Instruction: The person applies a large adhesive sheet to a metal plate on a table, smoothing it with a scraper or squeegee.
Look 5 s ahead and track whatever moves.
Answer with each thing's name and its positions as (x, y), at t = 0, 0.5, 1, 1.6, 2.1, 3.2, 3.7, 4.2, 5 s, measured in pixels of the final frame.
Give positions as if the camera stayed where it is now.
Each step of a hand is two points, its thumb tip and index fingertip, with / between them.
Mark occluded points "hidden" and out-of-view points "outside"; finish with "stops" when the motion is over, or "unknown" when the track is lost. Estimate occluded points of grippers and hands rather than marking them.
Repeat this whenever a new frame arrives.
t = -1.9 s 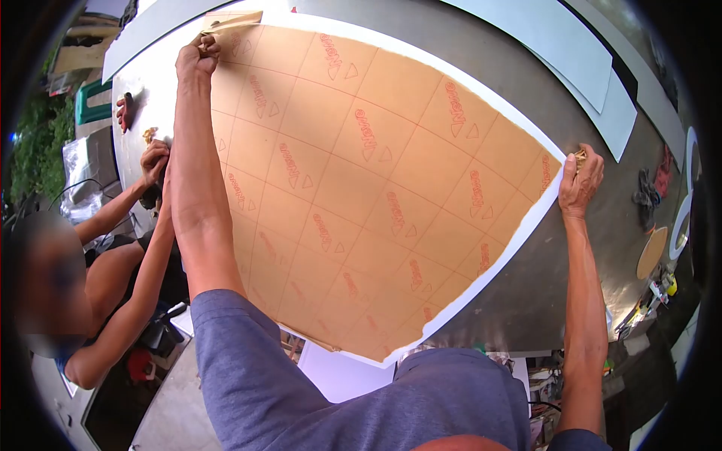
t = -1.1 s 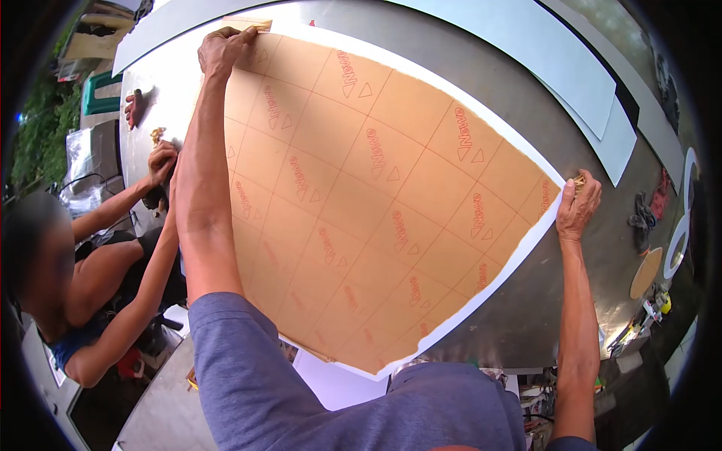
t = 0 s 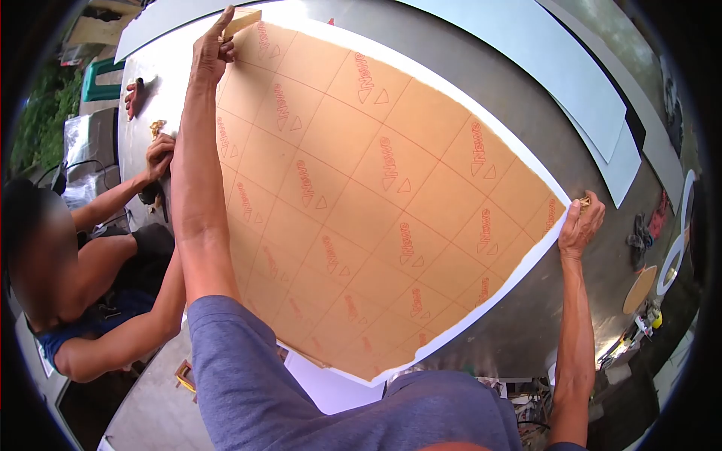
torn strip of brown backing paper: (241, 23) (237, 17) (225, 21) (218, 28) (226, 22) hidden hidden hidden hidden
left hand: (230, 14)/(234, 22) (233, 18)/(224, 29) (211, 24)/(206, 31) (198, 45)/(197, 49) (205, 45)/(204, 33) (237, 29)/(238, 31) (247, 30)/(241, 27) (255, 35)/(251, 31) (251, 42)/(249, 41)
right hand: (577, 201)/(588, 190) (578, 201)/(588, 191) (578, 202)/(588, 190) (578, 201)/(588, 191) (578, 201)/(588, 191) (576, 200)/(585, 194) (278, 29)/(299, 12) (227, 18)/(236, 8) (224, 25)/(229, 16)

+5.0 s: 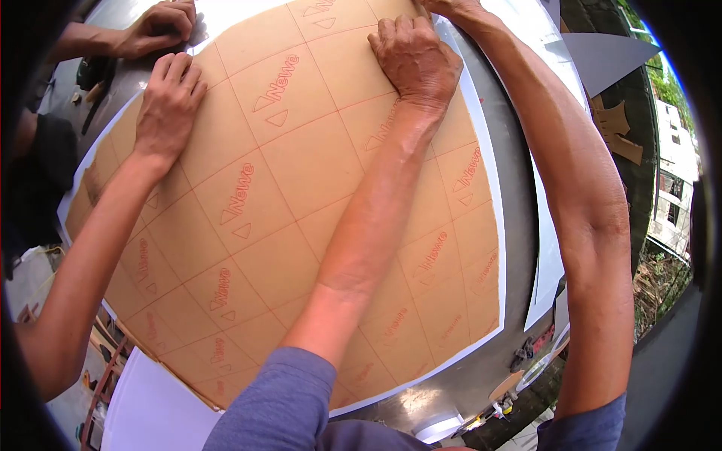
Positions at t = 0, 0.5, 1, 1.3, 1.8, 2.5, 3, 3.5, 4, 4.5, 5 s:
crumpled wad of brown paper scraps: hidden hidden hidden hidden hidden (426, 11) (432, 14) (552, 93) (467, 295) (473, 297) (401, 409)
torn strip of brown backing paper: hidden hidden (397, 0) (399, 3) (391, 8) (402, 6) (337, 21) (532, 28) hidden hidden hidden
left hand: (429, 40)/(428, 36) (431, 40)/(428, 37) (434, 41)/(432, 34) (438, 46)/(435, 34) (442, 42)/(431, 21) (451, 38)/(432, 20) (459, 39)/(439, 24) (453, 36)/(437, 20) (472, 131)/(470, 109) (432, 336)/(442, 319) (397, 408)/(400, 395)
right hand: outside outside outside outside outside outside outside (589, 88)/(576, 81) (460, 303)/(467, 301) (475, 307)/(475, 301) (413, 409)/(416, 404)

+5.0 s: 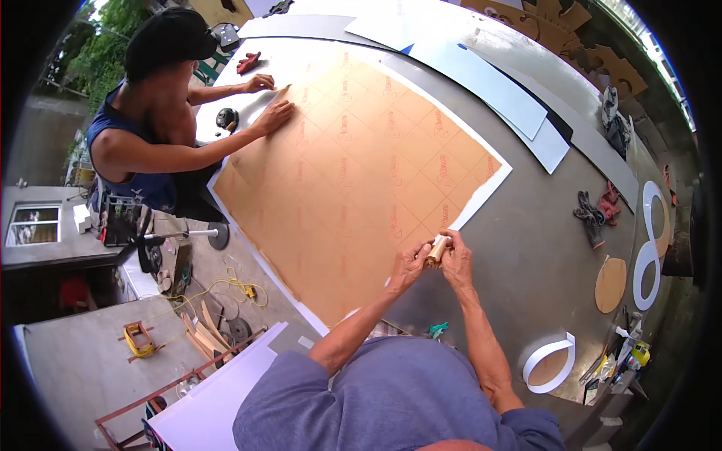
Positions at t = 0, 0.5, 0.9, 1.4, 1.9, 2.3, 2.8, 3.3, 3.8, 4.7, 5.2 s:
crumpled wad of brown paper scraps: (437, 250) (471, 270) (477, 299) (489, 326) (479, 321) stops
left hand: (429, 245)/(434, 240) (467, 271)/(464, 263) (468, 294)/(475, 290) (437, 325)/(436, 318) (377, 317)/(371, 313) (373, 305)/(370, 298) (376, 302)/(373, 301) (378, 298)/(372, 296) (376, 302)/(374, 301) (381, 303)/(378, 301) (379, 296)/(374, 297)
right hand: (445, 244)/(444, 236) (470, 273)/(472, 261) (479, 292)/(482, 285) (491, 313)/(488, 308) (470, 319)/(468, 316) stops

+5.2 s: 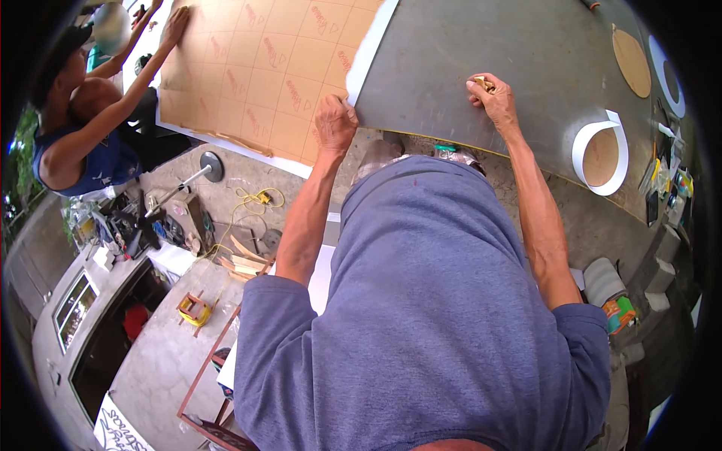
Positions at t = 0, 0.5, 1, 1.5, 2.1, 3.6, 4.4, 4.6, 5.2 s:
large white sheet with brown backing paper: (265, 64) (265, 64) (265, 64) (265, 64) (265, 64) (265, 64) (265, 64) (265, 64) (245, 50)
crumpled wad of brown paper scraps: (484, 85) (486, 84) (486, 82) (472, 111) (385, 139) (466, 83) (454, 102) (467, 97) (444, 102)
left hand: (346, 102)/(339, 105) (313, 106)/(308, 111) (344, 98)/(325, 85) (350, 102)/(343, 89) (389, 164)/(375, 115) (471, 79)/(459, 83) (441, 100)/(436, 110) (381, 112)/(386, 118) (275, 161)/(284, 159)
right hand: (469, 81)/(469, 82) (471, 80)/(469, 81) (470, 78)/(469, 79) (459, 99)/(452, 109) (393, 105)/(382, 106) (465, 94)/(460, 67) (448, 106)/(440, 92) (455, 100)/(451, 92) (433, 91)/(433, 93)

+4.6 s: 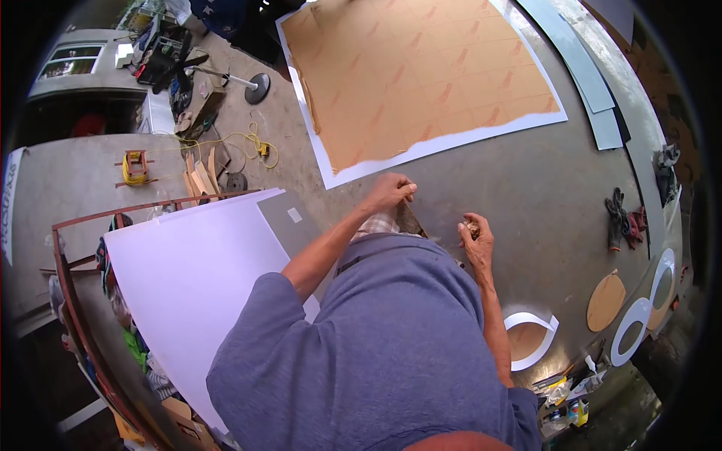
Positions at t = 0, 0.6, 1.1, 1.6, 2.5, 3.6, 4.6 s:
large white sheet with brown backing paper: (412, 73) (392, 61) (394, 64) (401, 66) stops
crumpled wad of brown paper scraps: (472, 229) (455, 218) (392, 181) (394, 188) (362, 111) (367, 49) (367, 48)
left hand: (415, 186)/(413, 192) (318, 140)/(323, 145) (310, 125)/(316, 131) (314, 130)/(320, 137) (361, 95)/(374, 101) (377, 53)/(375, 40) (376, 53)/(375, 40)
right hand: (463, 223)/(465, 217) (455, 206)/(454, 207) (399, 163)/(401, 172) (383, 190)/(399, 177) (347, 117)/(359, 93) outside outside

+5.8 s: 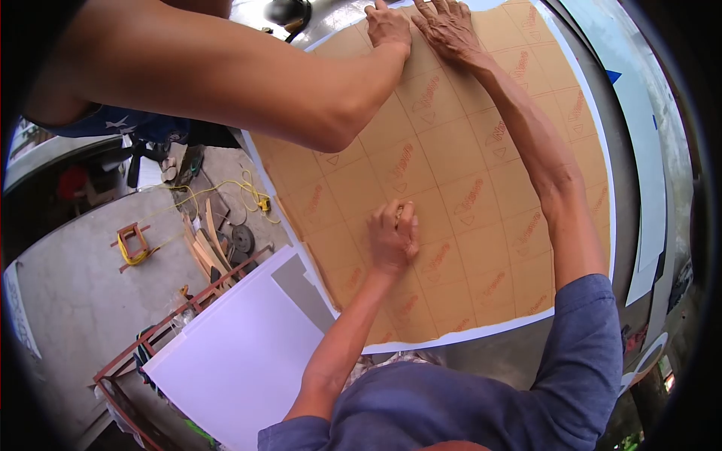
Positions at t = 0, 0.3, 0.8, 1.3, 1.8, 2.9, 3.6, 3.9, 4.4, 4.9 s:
right hand: (419, 20)/(412, 1) (416, 24)/(408, 3) (431, 17)/outside (414, 43)/(412, 16) (407, 37)/(400, 14) (402, 22)/outside (394, 28)/(389, 4) (383, 28)/(385, 5) (376, 40)/(376, 19) (372, 36)/(372, 12)

